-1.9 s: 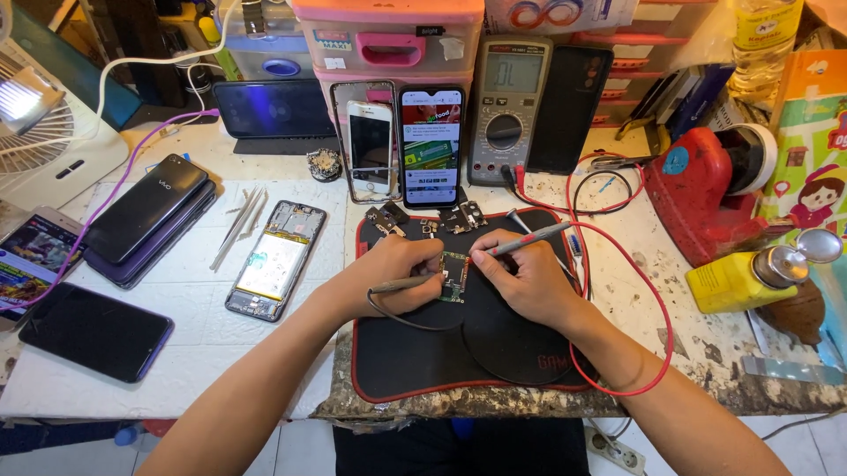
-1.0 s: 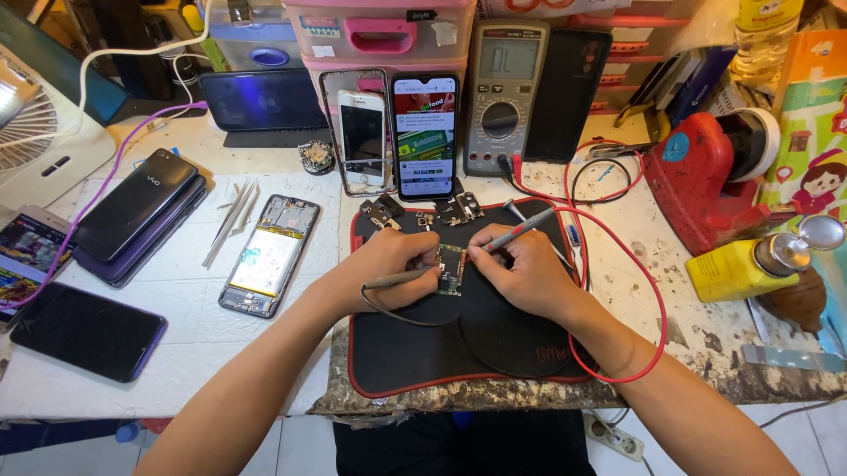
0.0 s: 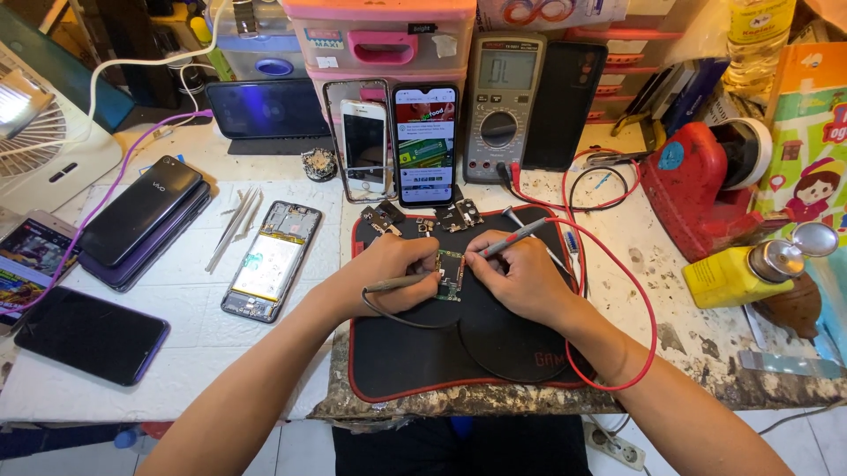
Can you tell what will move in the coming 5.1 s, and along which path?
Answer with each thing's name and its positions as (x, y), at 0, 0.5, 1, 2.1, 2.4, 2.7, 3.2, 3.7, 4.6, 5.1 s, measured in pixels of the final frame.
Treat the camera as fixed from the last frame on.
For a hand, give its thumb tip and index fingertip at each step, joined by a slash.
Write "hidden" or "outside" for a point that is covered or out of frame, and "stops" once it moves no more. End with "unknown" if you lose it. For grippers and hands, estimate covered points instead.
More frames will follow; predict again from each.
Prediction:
grey multimeter probe with red lead: (511, 238) (509, 239) (509, 240) (508, 240) (507, 240) (507, 240) (513, 240) (514, 242) (511, 257) (510, 259)
left hand: (445, 271)/(426, 281) (443, 271)/(426, 281) (442, 272)/(425, 281) (440, 271)/(426, 280) (443, 272)/(426, 281) (443, 270)/(426, 280) (445, 271)/(426, 281) (442, 269)/(424, 282) (431, 287)/(425, 294) (431, 287)/(425, 298)

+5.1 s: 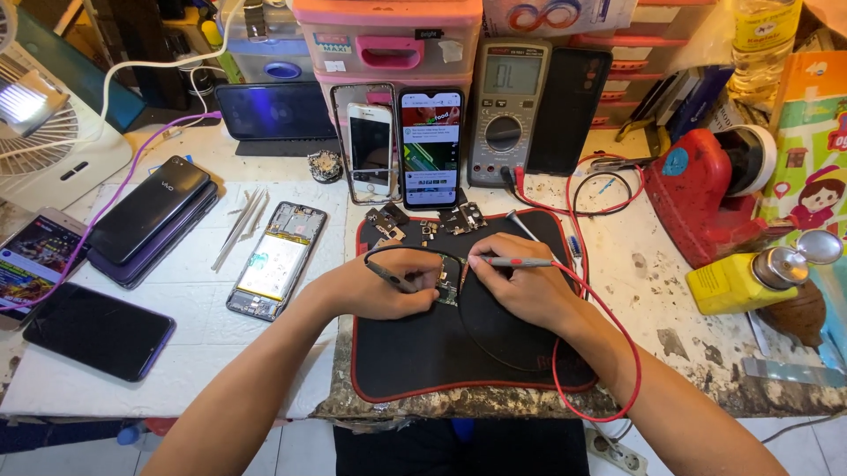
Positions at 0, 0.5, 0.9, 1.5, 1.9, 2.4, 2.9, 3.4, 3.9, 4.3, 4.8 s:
grey multimeter probe with red lead: (513, 262) (519, 262) (523, 263) (522, 273) (532, 239) (523, 227) (520, 234) (514, 232) (509, 234) stops
small green phone circuit board: (449, 280) (446, 263) stops
left hand: (435, 289)/(429, 299) (428, 263)/(416, 274) (423, 264)/(419, 269) (425, 263)/(426, 252) (430, 264)/(428, 255) (429, 259)/(426, 254) (433, 261)/(423, 260) stops
right hand: (475, 256)/(469, 257) (477, 254)/(472, 256) (480, 251)/(474, 253) (472, 270)/(467, 255) (470, 218)/(467, 222) (480, 242)/(469, 241) (475, 251)/(468, 253) (473, 253)/(467, 259) stops

